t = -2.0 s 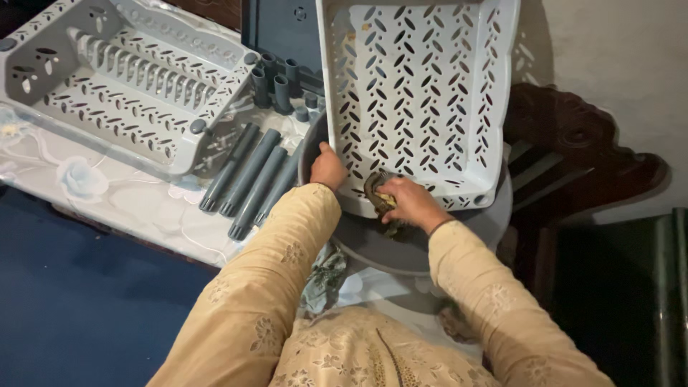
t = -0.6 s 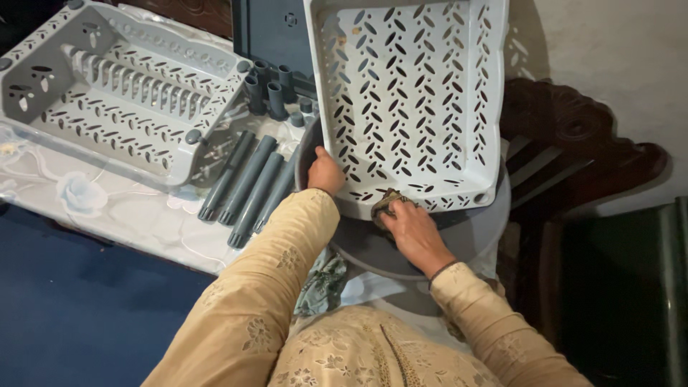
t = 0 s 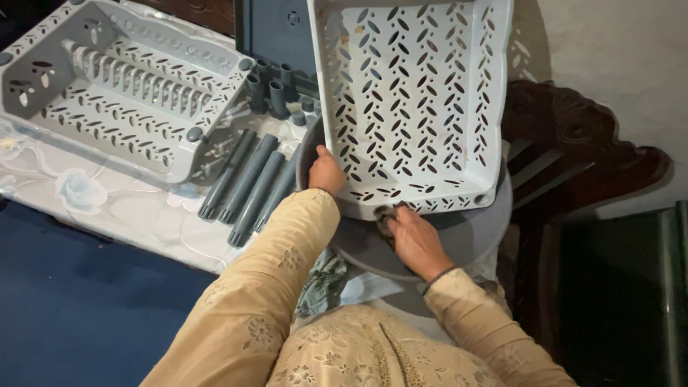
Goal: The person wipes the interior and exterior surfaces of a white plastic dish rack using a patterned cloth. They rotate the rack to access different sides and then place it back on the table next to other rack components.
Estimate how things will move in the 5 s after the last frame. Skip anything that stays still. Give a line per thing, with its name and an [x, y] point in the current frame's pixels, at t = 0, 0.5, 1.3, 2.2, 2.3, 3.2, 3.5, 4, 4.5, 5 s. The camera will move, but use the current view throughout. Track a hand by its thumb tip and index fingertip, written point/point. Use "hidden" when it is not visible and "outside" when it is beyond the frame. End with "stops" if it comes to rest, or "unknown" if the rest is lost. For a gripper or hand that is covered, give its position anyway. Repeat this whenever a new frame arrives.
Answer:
white perforated plastic rack tray: [409, 97] [409, 96] [404, 104] [398, 105] [399, 104] [393, 104] [394, 105] [396, 101] [390, 98] [389, 100]
brown and yellow patterned cloth: [390, 220] [417, 217] [434, 230] [434, 229] [438, 229] [425, 235] [429, 232] [426, 235] [385, 239] [455, 216]
right hand: [390, 226]/[389, 224] [421, 205]/[427, 206] [450, 218]/[467, 210] [465, 210]/[479, 201] [462, 212]/[481, 200] [444, 226]/[455, 218] [455, 217]/[463, 214] [452, 216]/[462, 218] [395, 253]/[399, 241] [458, 223]/[464, 216]

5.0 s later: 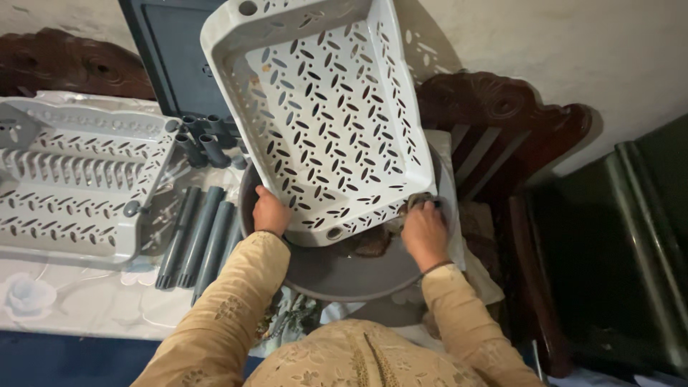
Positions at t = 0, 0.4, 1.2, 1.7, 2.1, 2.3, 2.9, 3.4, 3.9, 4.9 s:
white perforated plastic rack tray: [320, 120] [321, 122] [321, 124] [318, 121] [317, 121] [319, 121] [331, 123] stops
brown and yellow patterned cloth: [409, 214] [403, 220] [406, 214] [405, 213] [404, 216] [395, 221] [371, 249] [366, 254] [385, 242] [390, 243]
right hand: [413, 220]/[417, 212] [411, 217]/[414, 213] [412, 215]/[424, 199] [414, 213]/[421, 197] [406, 224]/[419, 199] [400, 225]/[408, 214] [384, 249]/[380, 237] [382, 257]/[379, 250] [396, 233]/[392, 222] [401, 233]/[414, 215]

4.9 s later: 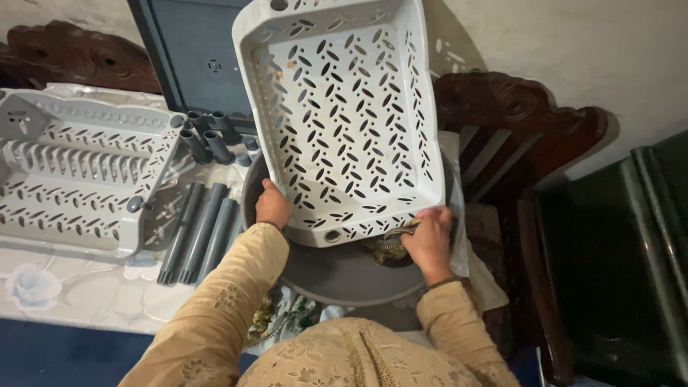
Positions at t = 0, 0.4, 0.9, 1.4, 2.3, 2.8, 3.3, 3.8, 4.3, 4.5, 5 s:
right hand: [405, 234]/[419, 216] [404, 237]/[418, 216] [402, 239]/[414, 219] [409, 240]/[414, 231] [400, 241]/[422, 213] [399, 240]/[423, 215] [402, 239]/[425, 215] [402, 236]/[425, 215] [415, 225]/[424, 215] [442, 208]/[446, 200] [444, 207]/[454, 202]

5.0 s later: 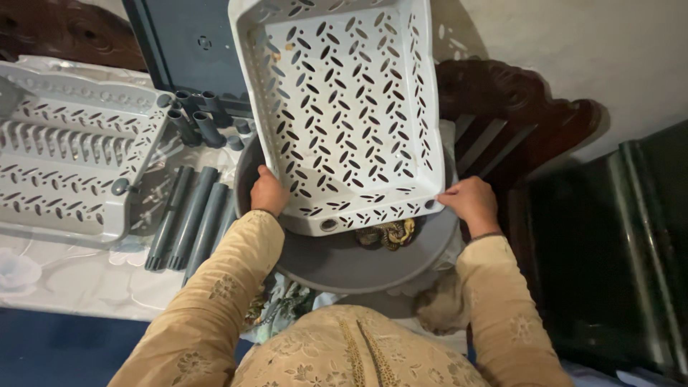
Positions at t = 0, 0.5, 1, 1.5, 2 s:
brown and yellow patterned cloth: [394, 233] [394, 233] [394, 233] [394, 233] [372, 234]
right hand: [440, 199]/[449, 194] [438, 200]/[449, 196] [440, 200]/[450, 195] [442, 200]/[450, 195] [377, 241]/[398, 238]

